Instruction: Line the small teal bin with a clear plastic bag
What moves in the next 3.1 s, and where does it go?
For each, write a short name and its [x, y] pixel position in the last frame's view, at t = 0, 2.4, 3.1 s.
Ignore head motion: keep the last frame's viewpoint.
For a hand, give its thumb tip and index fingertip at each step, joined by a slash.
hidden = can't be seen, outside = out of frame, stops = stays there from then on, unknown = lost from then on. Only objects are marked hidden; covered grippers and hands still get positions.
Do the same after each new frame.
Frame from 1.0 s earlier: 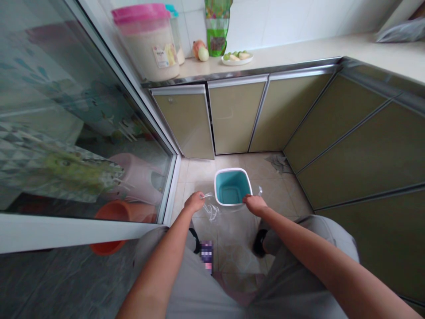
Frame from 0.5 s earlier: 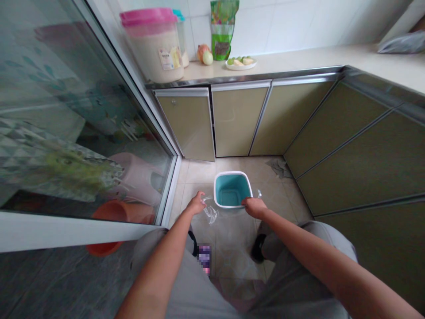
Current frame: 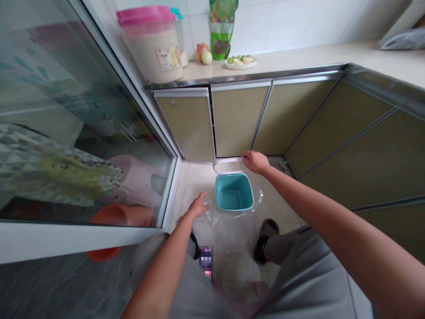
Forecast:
clear plastic bag: [235, 237] [254, 232] [249, 193]
white hinged bin rim: [232, 166] [233, 156] [233, 156]
left hand: [209, 207]/[207, 195] [238, 271]/[234, 263] [205, 160]/[205, 158]
right hand: [245, 158]/[242, 158] [270, 252]/[278, 260] [283, 174]/[275, 164]

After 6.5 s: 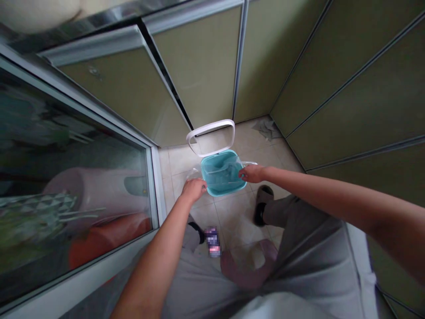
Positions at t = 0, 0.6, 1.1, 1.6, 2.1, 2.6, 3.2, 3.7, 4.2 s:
left hand: [205, 190]/[208, 189] [204, 187]/[205, 185] [203, 200]/[203, 203] [204, 197]/[205, 199] [202, 185]/[199, 180] [197, 173]/[199, 175] [198, 160]/[200, 163] [200, 157]/[199, 160] [197, 162]/[196, 162]
right hand: [244, 180]/[239, 179] [252, 184]/[249, 183] [253, 188]/[252, 189] [248, 181]/[247, 181] [244, 167]/[246, 162] [241, 159]/[240, 162] [235, 151]/[237, 156] [236, 150]/[236, 150] [236, 149]/[237, 149]

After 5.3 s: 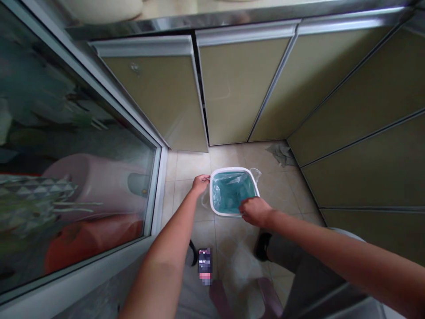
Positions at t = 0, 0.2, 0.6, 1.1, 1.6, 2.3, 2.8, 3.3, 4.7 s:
white hinged bin rim: [234, 191] [231, 180] [232, 154] [233, 154] [233, 154] [233, 154] [233, 154] [233, 154] [232, 192]
left hand: [210, 181]/[211, 178] [210, 181]/[212, 179] [208, 179]/[210, 177] [212, 177]/[211, 175] [210, 176]/[210, 176] [209, 172]/[208, 174] [211, 174]/[210, 176] [209, 172]/[209, 173] [213, 209]/[210, 190]
right hand: [246, 214]/[245, 214] [245, 189]/[246, 192] [235, 137]/[240, 136] [270, 156]/[267, 155] [253, 170]/[253, 171] [251, 169]/[254, 170] [250, 172]/[254, 173] unknown

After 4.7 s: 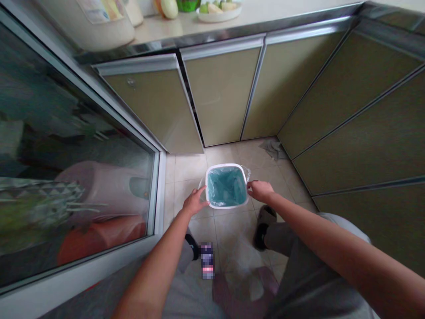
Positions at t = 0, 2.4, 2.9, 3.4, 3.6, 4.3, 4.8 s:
left hand: [209, 203]/[206, 186] [210, 202]/[206, 186] [210, 203]/[206, 186] [229, 236]/[229, 227] [238, 239]/[236, 222] [207, 143]/[176, 108] [195, 188]/[196, 181]

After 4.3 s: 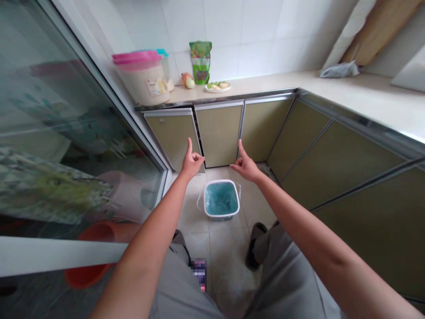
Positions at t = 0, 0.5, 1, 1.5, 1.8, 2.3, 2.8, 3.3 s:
white hinged bin rim: [221, 198] [221, 198] [222, 197] [221, 189] [219, 171] stops
left hand: [206, 155]/[191, 136] [196, 188]/[197, 185] [199, 205]/[199, 198] [196, 203]/[196, 198] [198, 205]/[198, 200] [200, 203]/[199, 201] [204, 203]/[202, 200] [203, 199]/[201, 201]
right hand: [231, 164]/[239, 139] [234, 196]/[230, 188] [237, 211]/[235, 214] [237, 195]/[235, 195] [229, 163]/[229, 164] [238, 157]/[237, 160] [238, 186]/[239, 189] [244, 185]/[250, 189]

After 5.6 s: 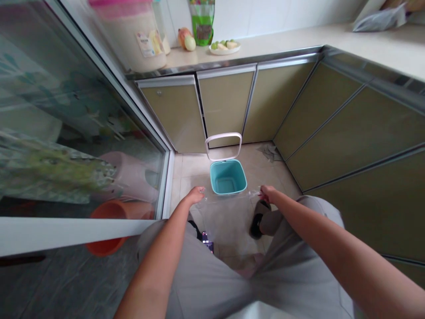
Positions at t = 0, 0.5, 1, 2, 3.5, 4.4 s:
clear plastic bag: [230, 222] [230, 214] [226, 204] [235, 210] [235, 210] [230, 214]
white hinged bin rim: [224, 147] [224, 147] [224, 147] [224, 147] [224, 147] [228, 177]
right hand: [260, 189]/[259, 191] [257, 182]/[257, 183] [246, 153]/[248, 148] [253, 189]/[249, 185] [266, 105]/[256, 128] [243, 192]/[239, 191]

